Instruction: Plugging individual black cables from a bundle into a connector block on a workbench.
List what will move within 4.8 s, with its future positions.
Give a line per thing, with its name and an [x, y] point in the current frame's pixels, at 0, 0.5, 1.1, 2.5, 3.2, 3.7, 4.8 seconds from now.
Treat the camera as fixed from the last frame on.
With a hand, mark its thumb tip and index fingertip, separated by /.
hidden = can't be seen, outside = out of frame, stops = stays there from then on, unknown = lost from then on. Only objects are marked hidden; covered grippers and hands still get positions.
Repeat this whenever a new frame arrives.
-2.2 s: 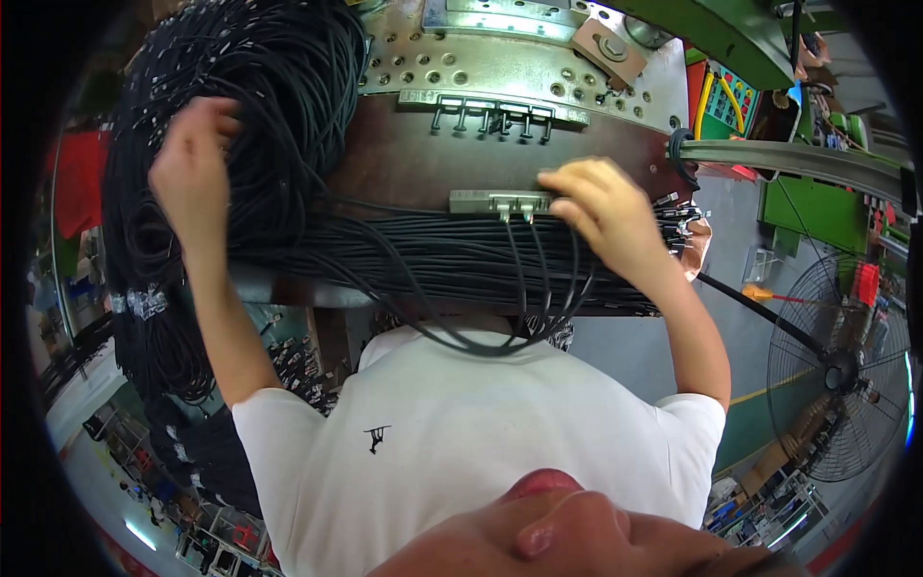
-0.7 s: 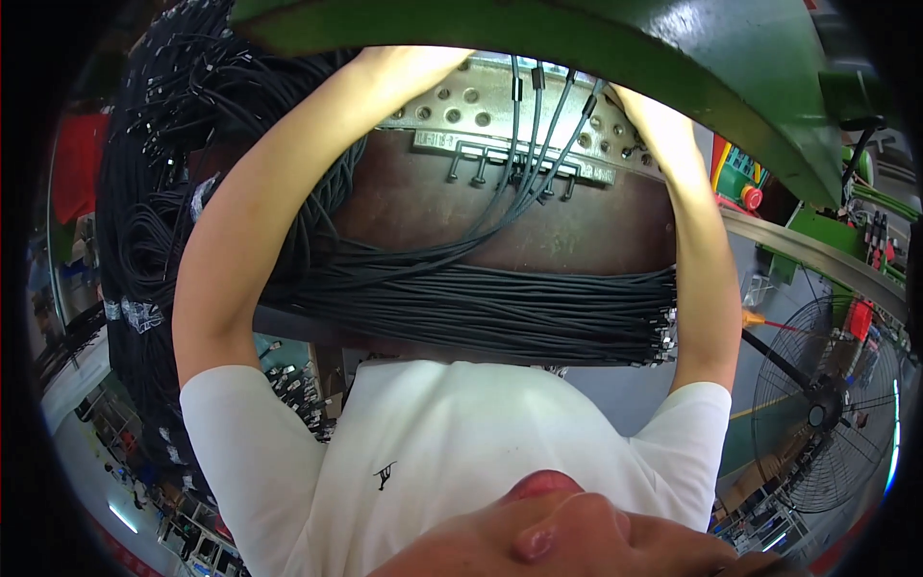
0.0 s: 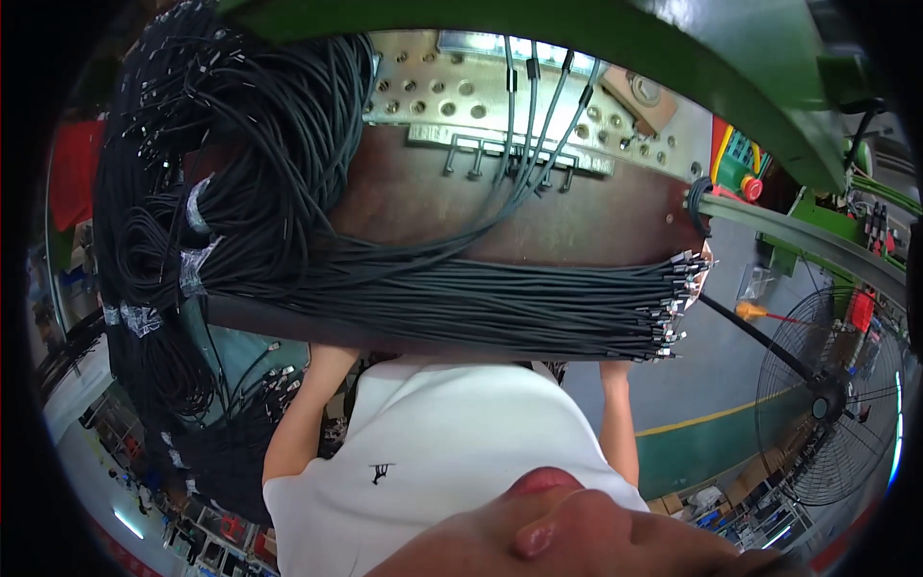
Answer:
metal connector block: [512, 146] [512, 146] [512, 146] [512, 146] [512, 146] [544, 231] [532, 237]
bunch of four black cables: hidden hidden hidden [434, 252] [625, 325] [509, 281] [501, 308]
left hand: [362, 319]/[357, 299] [370, 305]/[361, 282] [482, 383]/[508, 340] [416, 267]/[412, 248] [614, 339]/[615, 336] [512, 289]/[530, 300] [504, 325]/[510, 333]
right hand: [603, 332]/[617, 313] [605, 319]/[610, 303] [679, 265]/[697, 236] [591, 341]/[598, 327] [685, 294]/[635, 256] [568, 239]/[575, 214] [547, 244]/[548, 240]

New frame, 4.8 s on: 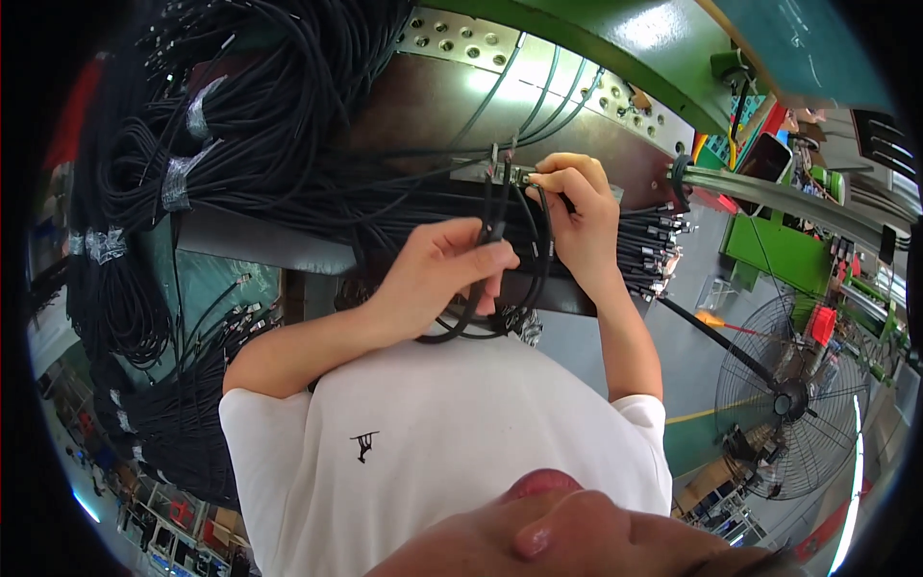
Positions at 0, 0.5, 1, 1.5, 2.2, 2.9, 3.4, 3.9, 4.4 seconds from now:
metal connector block: hidden hidden hidden [564, 23] [564, 23] [556, 19] [521, 92] [543, 106] [543, 106]
metal connector block: [534, 176] [534, 179] [546, 181] [532, 178] [539, 185] [535, 186] [535, 186] [549, 37] [571, 30]
bunch of four black cables: [551, 98] [551, 98] [551, 98] [551, 98] [551, 98] [550, 75] [154, 57] hidden hidden
bunch of four black cables: [498, 242] [529, 260] [541, 250] [561, 251] [547, 261] [540, 261] [540, 261] [546, 143] [543, 75]
black plastic runner: hidden hidden hidden hidden hidden hidden [528, 110] [549, 124] [549, 124]
left hand: [505, 251]/[507, 265] [529, 277]/[523, 301] [563, 256]/[550, 294] [555, 315]/[572, 265] [516, 195]/[526, 193] [569, 34]/[595, 67] [129, 46]/[169, 34] [573, 184]/[575, 227] [556, 4]/[560, 21]
right hand: [543, 191]/[545, 185] [567, 191]/[573, 179] [573, 200]/[580, 193] [591, 197]/[594, 193] [583, 208]/[587, 200] [614, 34]/[624, 29] [549, 134]/[565, 95] [591, 71]/[588, 60] [617, 30]/[611, 18]

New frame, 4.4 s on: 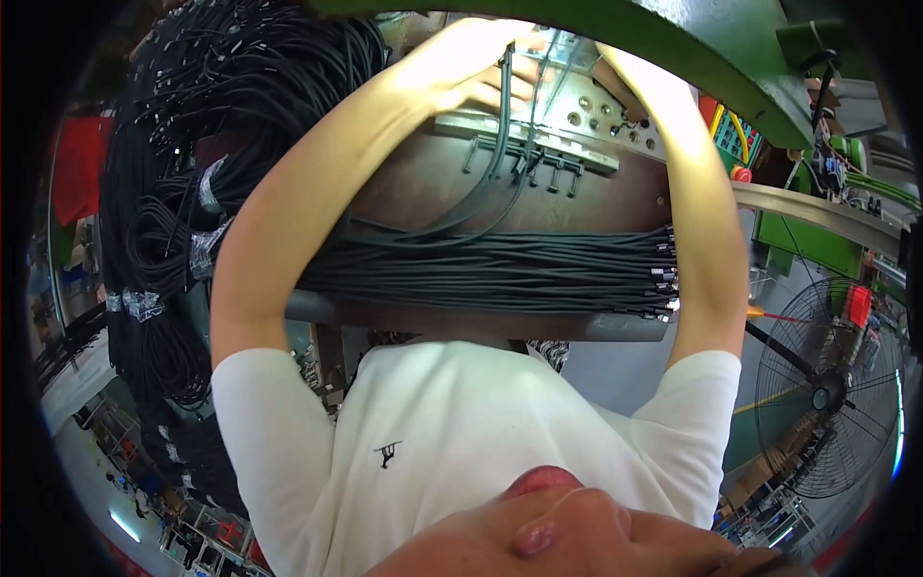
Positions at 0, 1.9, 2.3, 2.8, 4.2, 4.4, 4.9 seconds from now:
bunch of four black cables: [525, 101] [523, 141] stops
bunch of four black cables: hidden hidden hidden hidden [563, 271] [544, 274] [538, 273]
black plastic runner: [525, 162] [525, 162] [525, 162] [578, 191] hidden hidden hidden
left hand: [521, 22]/[533, 37] [366, 301]/[368, 283] [425, 360]/[429, 336] [434, 250]/[439, 210] [556, 298]/[564, 305] [543, 294]/[555, 298] [526, 284]/[538, 293]
right hand: [596, 33]/[588, 21] [606, 307]/[614, 293] [589, 359]/[588, 349] [623, 207]/[636, 193] [614, 228]/[575, 207] [558, 240]/[527, 235] [524, 254]/[496, 245]

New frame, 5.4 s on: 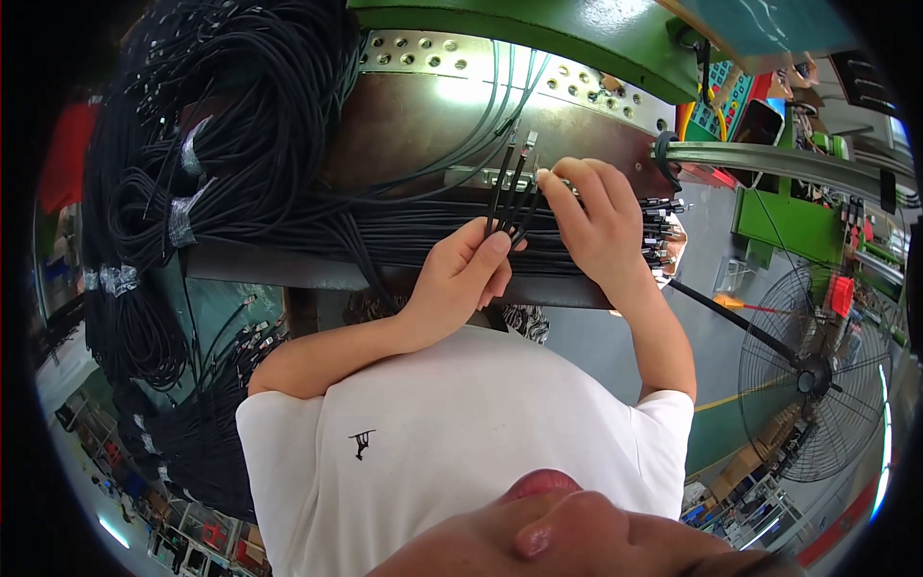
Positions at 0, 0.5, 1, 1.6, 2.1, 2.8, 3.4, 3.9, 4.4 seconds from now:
metal connector block: hidden hidden hidden hidden hidden [517, 16] [517, 16] [531, 14] [530, 61]
bunch of four black cables: [508, 98] [508, 98] [508, 98] [508, 98] [508, 98] [508, 98] [508, 98] [532, 76] hidden
bunch of four black cables: [505, 224] [476, 231] [494, 247] [522, 246] [518, 241] [569, 264] [550, 260] stops
left hand: [503, 235]/[519, 251] [468, 226]/[500, 249] [489, 257]/[517, 271] [515, 259]/[534, 282] [514, 243]/[540, 275] [571, 223]/[583, 275] [469, 19]/[484, 26] [550, 37]/[572, 61] [280, 96]/[271, 136]
right hand: [560, 198]/[550, 170] [512, 188]/[514, 180] [545, 188]/[544, 172] [571, 191]/[567, 168] [575, 219]/[569, 196] [592, 200]/[599, 186] [590, 198]/[589, 187] [599, 13]/[606, 10] [584, 80]/[592, 78]

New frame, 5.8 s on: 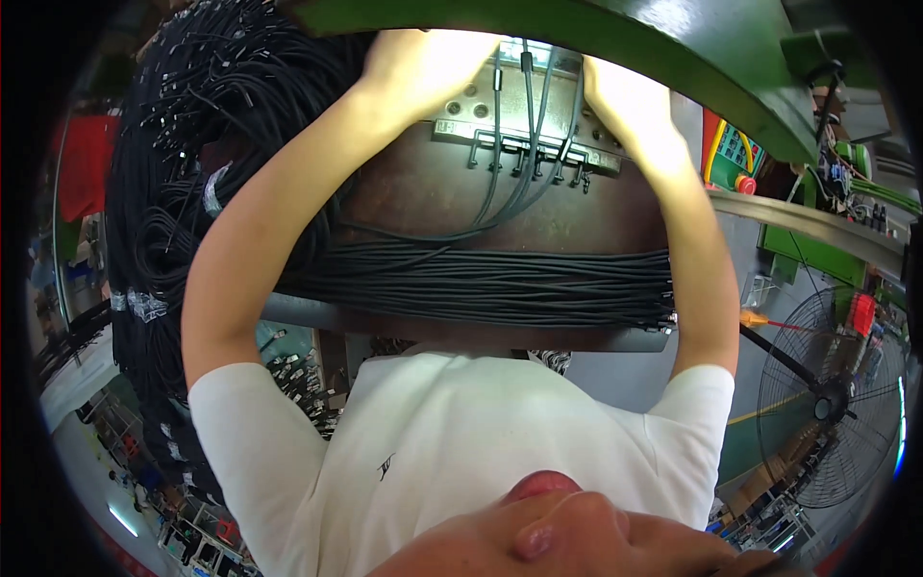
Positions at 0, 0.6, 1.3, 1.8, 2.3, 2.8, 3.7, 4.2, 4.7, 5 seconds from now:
metal connector block: [528, 144] [528, 144] [528, 144] [528, 144] [528, 144] [528, 144] [528, 144] [528, 144] [571, 173] [582, 183]
bunch of four black cables: [537, 113] [544, 118] [545, 122] [542, 127] [543, 127] [547, 145] stops
black plastic runner: [531, 157] [531, 157] [531, 157] [531, 157] [531, 157] [531, 157] [531, 157] [531, 157] [605, 145] [722, 278]
left hand: [487, 33]/[480, 22] [461, 41]/[461, 29] [452, 44]/[448, 31] [470, 38]/[463, 24] [485, 33]/[479, 13] [378, 353]/[377, 327] [370, 302]/[366, 288] [588, 338]/[603, 279] [512, 184]/[502, 155] [493, 278]/[506, 241]
right hand: [593, 57]/[580, 35] [578, 64]/[588, 53] [592, 64]/[599, 53] [604, 69]/[608, 68] [601, 62]/[606, 56] [664, 327]/[682, 312] [613, 315]/[626, 301] [565, 187]/[584, 134] [619, 139]/[629, 144] [715, 283]/[722, 276]

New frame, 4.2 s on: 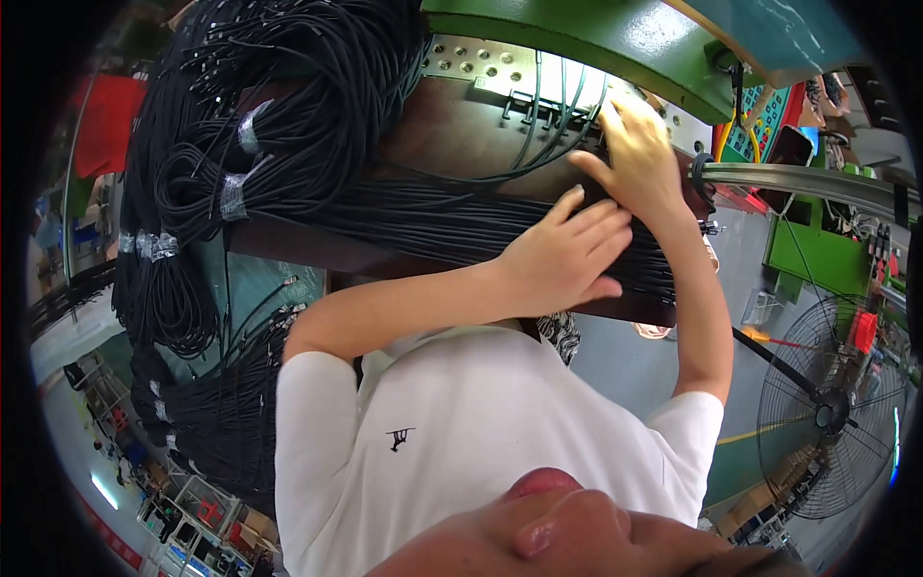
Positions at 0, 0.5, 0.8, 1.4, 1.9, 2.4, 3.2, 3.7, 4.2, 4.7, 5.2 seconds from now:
metal connector block: [552, 104] [589, 144] [598, 156] [598, 156] [598, 156] [573, 181] [564, 186] [567, 185] [573, 186] stops
bunch of four black cables: hidden hidden hidden [659, 248] [605, 226] [539, 223] [542, 251] [552, 248] [562, 250] [572, 246] [591, 249]
black plastic runner: [557, 117] [620, 115] [731, 245] hidden hidden hidden hidden hidden hidden hidden hidden
left hand: [604, 295]/[619, 236] [534, 149]/[526, 122] [512, 233]/[527, 194] [668, 257]/[636, 264] [597, 245]/[598, 257] [541, 217]/[558, 231] [540, 248]/[555, 276] [553, 249]/[559, 280] [572, 248]/[574, 285] [581, 237]/[575, 275] [562, 283]/[549, 287]
right hand: [583, 155]/[602, 108] [633, 116]/[642, 124] [724, 256]/[730, 251] [623, 291]/[633, 271] [640, 192]/[602, 176] [594, 197]/[603, 170] [573, 195]/[569, 180] [581, 194]/[581, 184] [598, 194]/[600, 182] [610, 206]/[613, 198] [622, 212]/[631, 209]

